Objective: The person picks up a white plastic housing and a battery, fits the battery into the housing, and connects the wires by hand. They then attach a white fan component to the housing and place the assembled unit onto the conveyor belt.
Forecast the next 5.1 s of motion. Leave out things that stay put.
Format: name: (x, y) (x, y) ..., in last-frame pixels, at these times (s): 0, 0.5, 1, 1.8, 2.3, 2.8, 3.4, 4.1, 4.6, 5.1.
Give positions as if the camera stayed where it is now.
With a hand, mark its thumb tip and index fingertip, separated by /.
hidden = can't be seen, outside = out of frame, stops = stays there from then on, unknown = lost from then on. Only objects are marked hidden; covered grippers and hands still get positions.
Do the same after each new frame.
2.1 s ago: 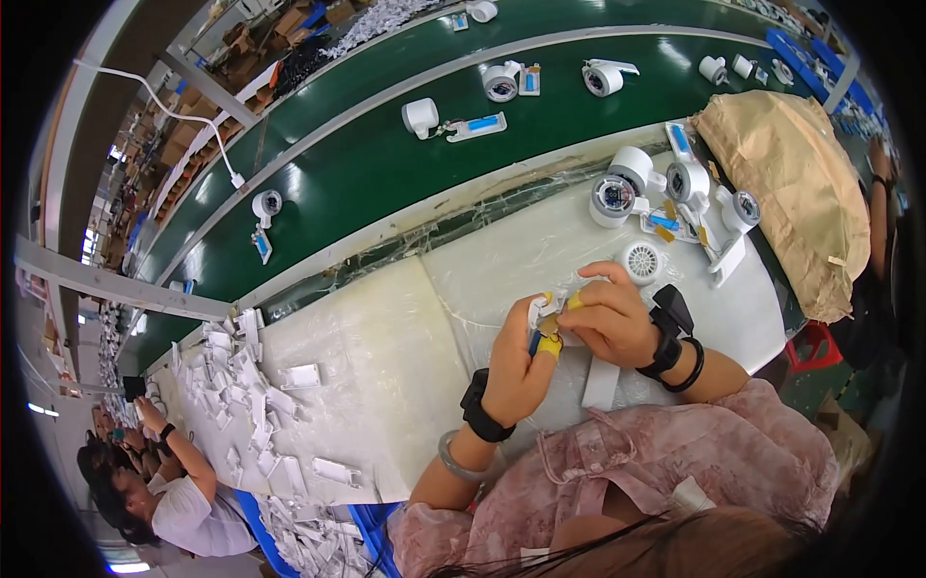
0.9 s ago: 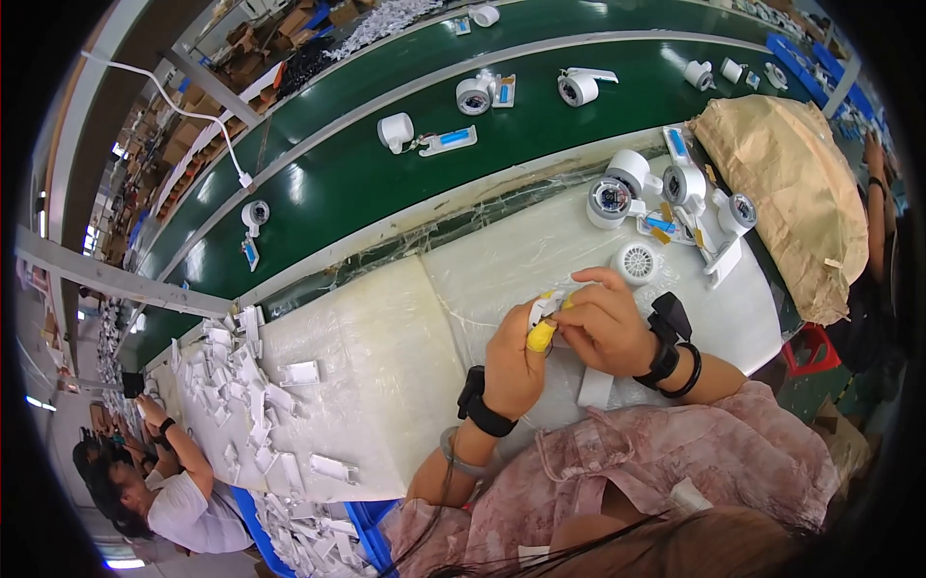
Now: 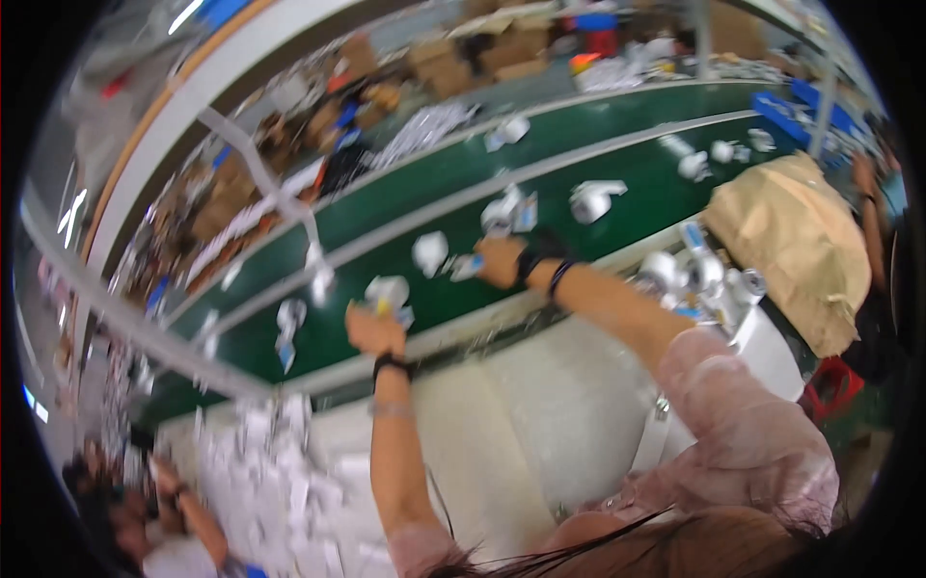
white fan unit with battery housing: (388, 301) (529, 321) stops
white fan unit with battery housing: (449, 260) (453, 280) (515, 371) (510, 386) (528, 396) (547, 407) (568, 385) stops
left hand: (384, 303)/(362, 296) (445, 297)/(454, 296) (510, 365)/(516, 355) (493, 384)/(498, 378) (515, 386)/(516, 377) (543, 394)/(534, 374) (569, 408)/(561, 373) (571, 400)/(567, 368) (571, 395)/(569, 367) (576, 392)/(570, 369)
right hand: (484, 272)/(487, 258) (476, 318)/(473, 284) (537, 357)/(532, 340) (570, 414)/(557, 409) (572, 371)/(571, 363) (573, 387)/(564, 382) (585, 395)/(584, 386) stops

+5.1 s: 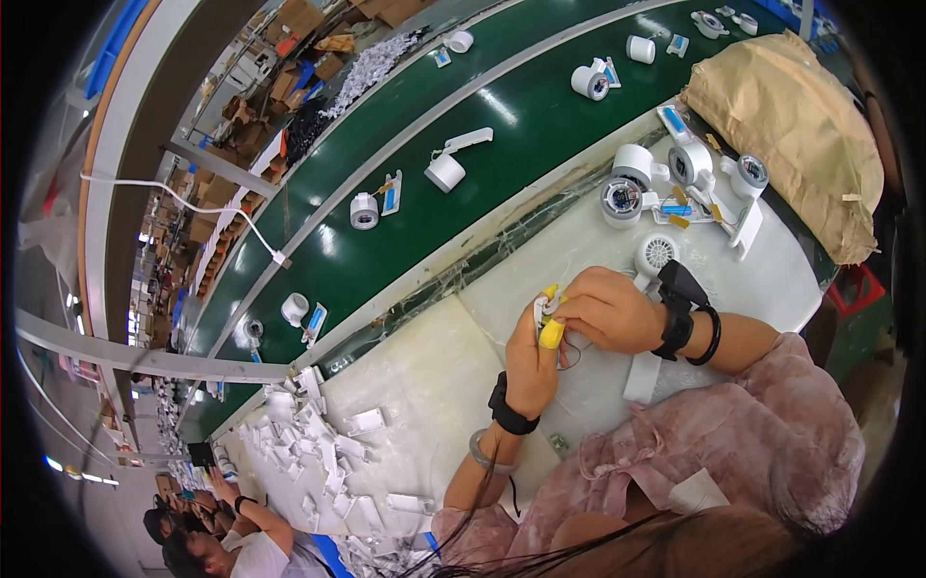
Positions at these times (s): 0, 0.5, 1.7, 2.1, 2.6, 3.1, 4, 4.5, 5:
white fan unit with battery housing: (550, 316) (548, 322) (311, 320) (276, 307) stops
white fan unit with battery housing: (372, 205) (372, 205) (372, 205) (365, 218) (387, 243) (486, 279) (497, 308) (524, 316) (525, 305)
left hand: (557, 320)/(551, 293) (560, 324)/(554, 293) (343, 272)/(337, 273) (356, 220)/(349, 211) (363, 236)/(357, 243) (484, 283)/(481, 275) (498, 289)/(502, 270) (520, 335)/(510, 305) (508, 298)/(515, 277)
right hand: (568, 327)/(559, 316) (572, 327)/(563, 319) (516, 282)/(506, 270) (559, 326)/(550, 311) (539, 356)/(535, 343) (511, 311)/(507, 296) (525, 286)/(519, 310) (552, 348)/(548, 334) (545, 292)/(541, 285)

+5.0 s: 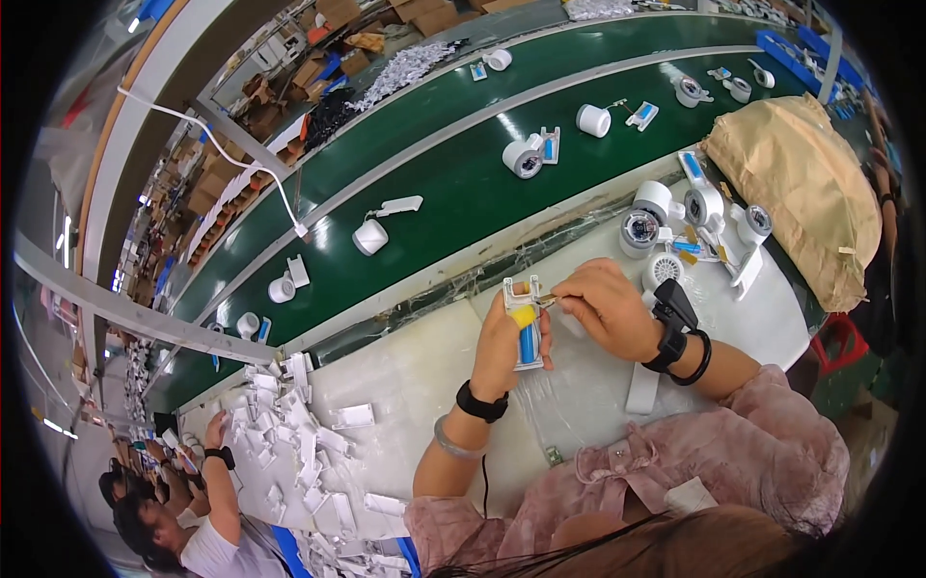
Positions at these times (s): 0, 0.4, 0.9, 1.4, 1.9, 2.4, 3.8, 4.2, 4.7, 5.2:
white fan unit with battery housing: (528, 321) (541, 319) (547, 320) (549, 323) (552, 317) (549, 318) (362, 247) stops
white fan unit with battery housing: (378, 230) (378, 230) (378, 230) (378, 230) (378, 230) (378, 230) (311, 282) (320, 270) (549, 325) (536, 311)
left hand: (526, 305)/(534, 287) (545, 331)/(542, 291) (550, 339)/(543, 295) (553, 341)/(546, 289) (550, 325)/(542, 286) (544, 326)/(545, 288) (329, 250)/(322, 259) (305, 269)/(304, 258) (531, 340)/(546, 291) (513, 309)/(506, 264)
right hand: (565, 303)/(564, 295) (566, 324)/(563, 314) (568, 328)/(565, 317) (568, 325)/(565, 315) (573, 317)/(567, 312) (568, 323)/(564, 316) (572, 312)/(562, 305) (564, 326)/(552, 316) (563, 332)/(558, 331) (559, 323)/(555, 325)

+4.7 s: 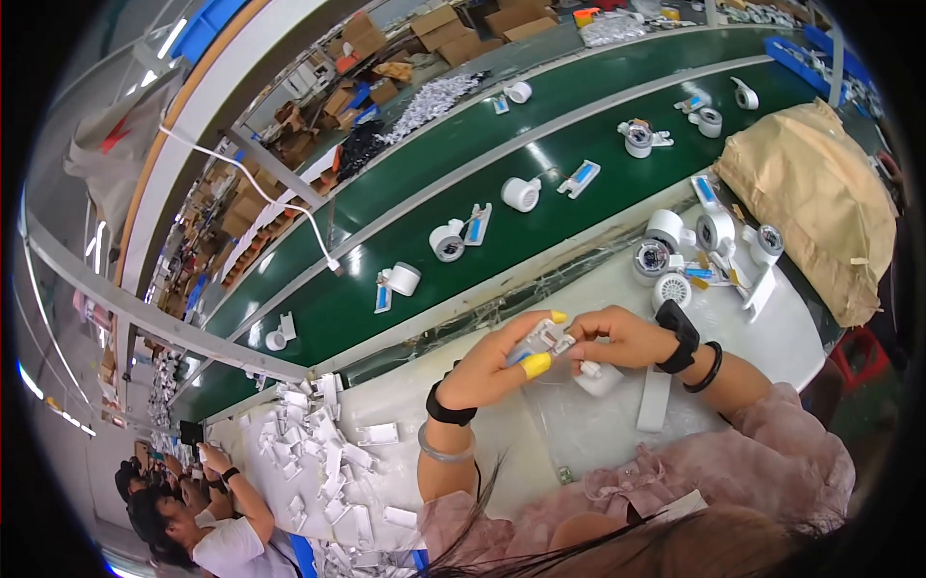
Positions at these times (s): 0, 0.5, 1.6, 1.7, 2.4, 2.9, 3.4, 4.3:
white fan unit with battery housing: (557, 351) (538, 340) (555, 323) (555, 323) (560, 318) (559, 314) (561, 313) (425, 308)
white fan unit with battery housing: (456, 237) (456, 237) (456, 237) (456, 237) (456, 237) (456, 237) (456, 237) (388, 281)
left hand: (544, 366)/(559, 321) (531, 337)/(525, 295) (562, 342)/(559, 313) (563, 343)/(561, 314) (566, 346)/(567, 318) (568, 334)/(570, 314) (569, 332)/(576, 329) (409, 266)/(393, 254)
right hand: (576, 358)/(572, 358) (573, 350)/(570, 352) (582, 336)/(580, 326) (582, 336)/(581, 326) (584, 336)/(582, 328) (584, 334)/(584, 325) (585, 336)/(584, 328) (585, 332)/(575, 320)

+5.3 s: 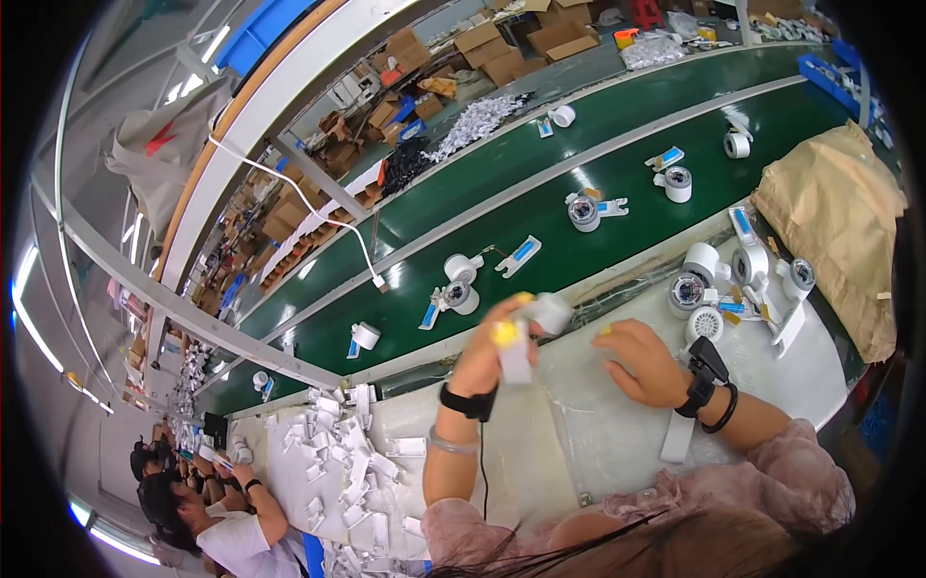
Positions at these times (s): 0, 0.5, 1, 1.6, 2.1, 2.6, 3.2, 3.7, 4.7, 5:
white fan unit with battery housing: (525, 332) (593, 379) (580, 377) (587, 391) (603, 390) (602, 381) (580, 354) stops
left hand: (517, 328)/(526, 302) (582, 386)/(577, 342) (566, 381)/(562, 339) (562, 351)/(572, 334) (582, 356)/(589, 354) (562, 340)/(585, 344) (582, 364)/(589, 335) (591, 372)/(600, 343) (594, 370)/(601, 344) (600, 374)/(600, 341)
right hand: (612, 367)/(601, 347) (599, 378)/(591, 358) (595, 378)/(589, 366) (597, 366)/(601, 360) (599, 355)/(601, 349) (600, 364)/(603, 356) (611, 363)/(606, 355) stops

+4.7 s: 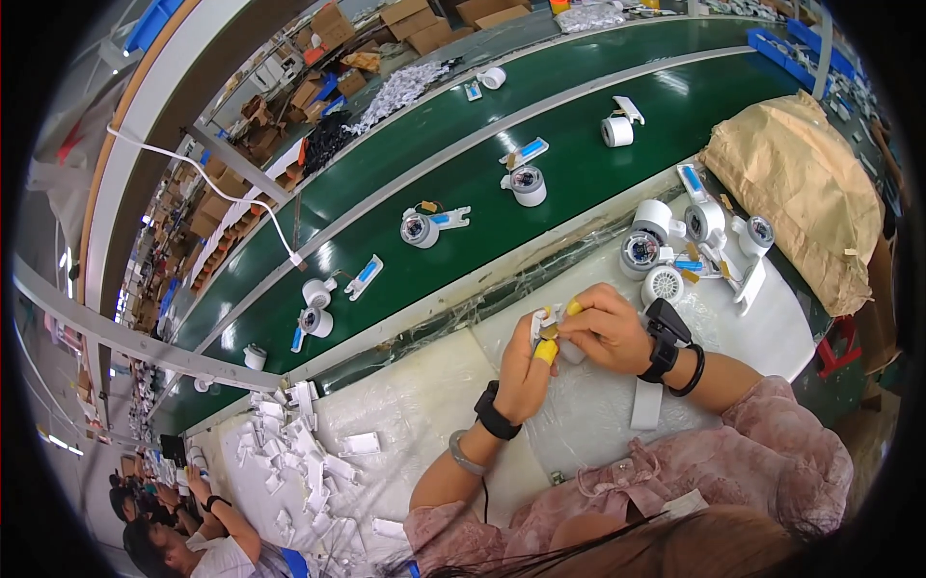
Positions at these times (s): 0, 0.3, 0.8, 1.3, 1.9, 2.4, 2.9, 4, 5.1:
white fan unit with battery housing: (548, 334) (548, 335) (547, 334) (546, 334) (546, 333) (525, 338) (332, 327) stops
white fan unit with battery housing: (334, 288) (334, 288) (334, 288) (334, 288) (334, 288) (334, 288) (294, 321) (370, 395) (503, 368)
left hand: (547, 342)/(551, 314) (554, 346)/(549, 310) (562, 345)/(548, 308) (567, 346)/(549, 310) (551, 340)/(551, 309) (529, 317)/(543, 311) (341, 284)/(335, 275) (441, 324)/(431, 298) (516, 325)/(515, 296)
right hand: (568, 334)/(565, 327) (567, 337)/(566, 328) (568, 341)/(566, 334) (567, 338)/(565, 329) (569, 337)/(566, 328) (569, 329)/(561, 315) (573, 325)/(566, 317) (565, 350)/(547, 321) (564, 343)/(554, 336)

